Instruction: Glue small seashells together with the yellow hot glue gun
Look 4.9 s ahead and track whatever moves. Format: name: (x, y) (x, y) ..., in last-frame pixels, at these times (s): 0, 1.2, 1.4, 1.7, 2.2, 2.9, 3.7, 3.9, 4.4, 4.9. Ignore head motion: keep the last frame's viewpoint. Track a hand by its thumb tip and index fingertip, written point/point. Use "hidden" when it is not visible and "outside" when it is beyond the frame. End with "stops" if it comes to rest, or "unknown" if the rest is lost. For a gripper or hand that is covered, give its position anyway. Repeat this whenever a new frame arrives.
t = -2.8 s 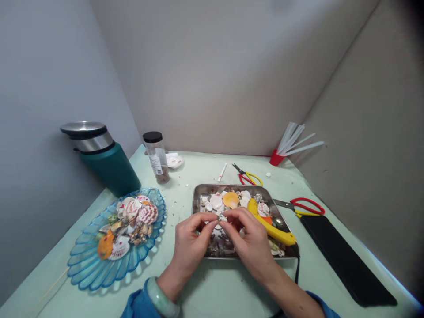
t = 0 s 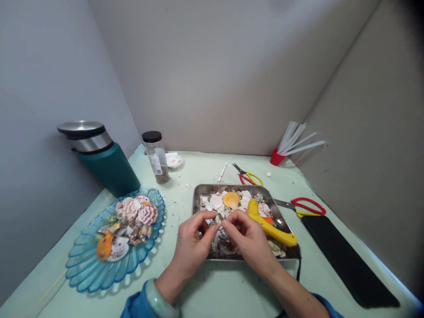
right hand: (222, 220)/(229, 230) (220, 227)/(220, 217) (220, 228)/(220, 218) (220, 228)/(220, 219) (221, 225)/(221, 217) (225, 217)/(225, 233) (221, 227)/(220, 214) stops

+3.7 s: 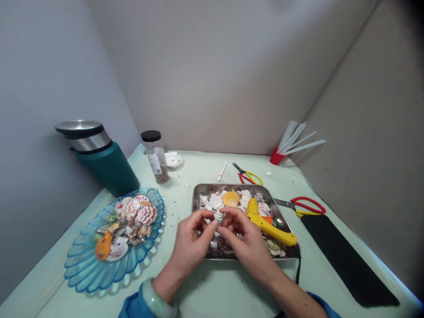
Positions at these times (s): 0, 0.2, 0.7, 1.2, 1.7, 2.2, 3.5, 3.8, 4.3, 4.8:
right hand: (220, 226)/(219, 213) (220, 227)/(218, 215) (220, 227)/(220, 214) (220, 227)/(219, 216) (221, 227)/(218, 214) (220, 227)/(219, 213) (224, 225)/(222, 230) (223, 224)/(222, 228) (222, 226)/(220, 214) (225, 224)/(223, 212)

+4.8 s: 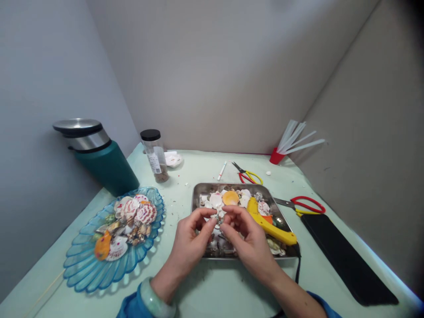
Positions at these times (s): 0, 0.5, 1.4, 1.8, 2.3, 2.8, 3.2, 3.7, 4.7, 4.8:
right hand: (225, 224)/(223, 212) (247, 213)/(240, 205) (235, 225)/(232, 216) (221, 228)/(221, 211) (222, 227)/(218, 214) (222, 228)/(217, 215) (222, 226)/(220, 213) stops

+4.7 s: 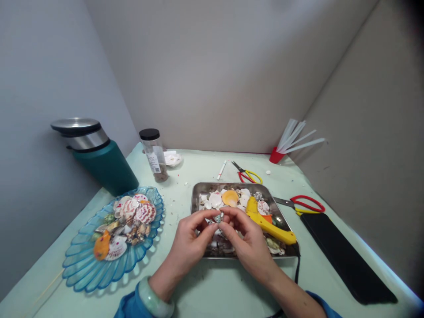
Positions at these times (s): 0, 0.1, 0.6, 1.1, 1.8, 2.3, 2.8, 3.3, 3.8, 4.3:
right hand: (223, 223)/(219, 213) (222, 223)/(220, 213) (223, 223)/(219, 213) (221, 223)/(220, 213) (224, 219)/(222, 220) (225, 219)/(224, 222) (224, 219)/(224, 217) (226, 220)/(224, 223) (225, 219)/(224, 226) (224, 223)/(223, 222)

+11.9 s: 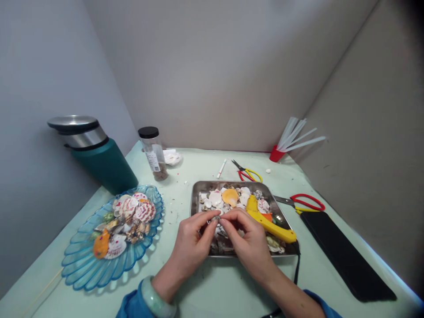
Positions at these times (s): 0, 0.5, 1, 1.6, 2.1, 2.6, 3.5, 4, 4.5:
small glued seashell figure: (217, 218) (216, 218) (195, 213) (112, 212) hidden hidden hidden hidden hidden
left hand: (216, 221)/(222, 213) (216, 221)/(222, 213) (192, 218)/(195, 203) (111, 219)/(119, 207) (139, 234)/(148, 225) (194, 252)/(201, 242) (206, 215)/(207, 217) (209, 218)/(212, 220) (211, 218)/(211, 221)
right hand: (224, 219)/(221, 225) (223, 219)/(222, 224) (224, 220)/(225, 221) (224, 224)/(226, 227) (227, 227)/(229, 232) (227, 232)/(230, 235) (246, 215)/(235, 224) (250, 217)/(240, 227) (260, 213)/(251, 223)

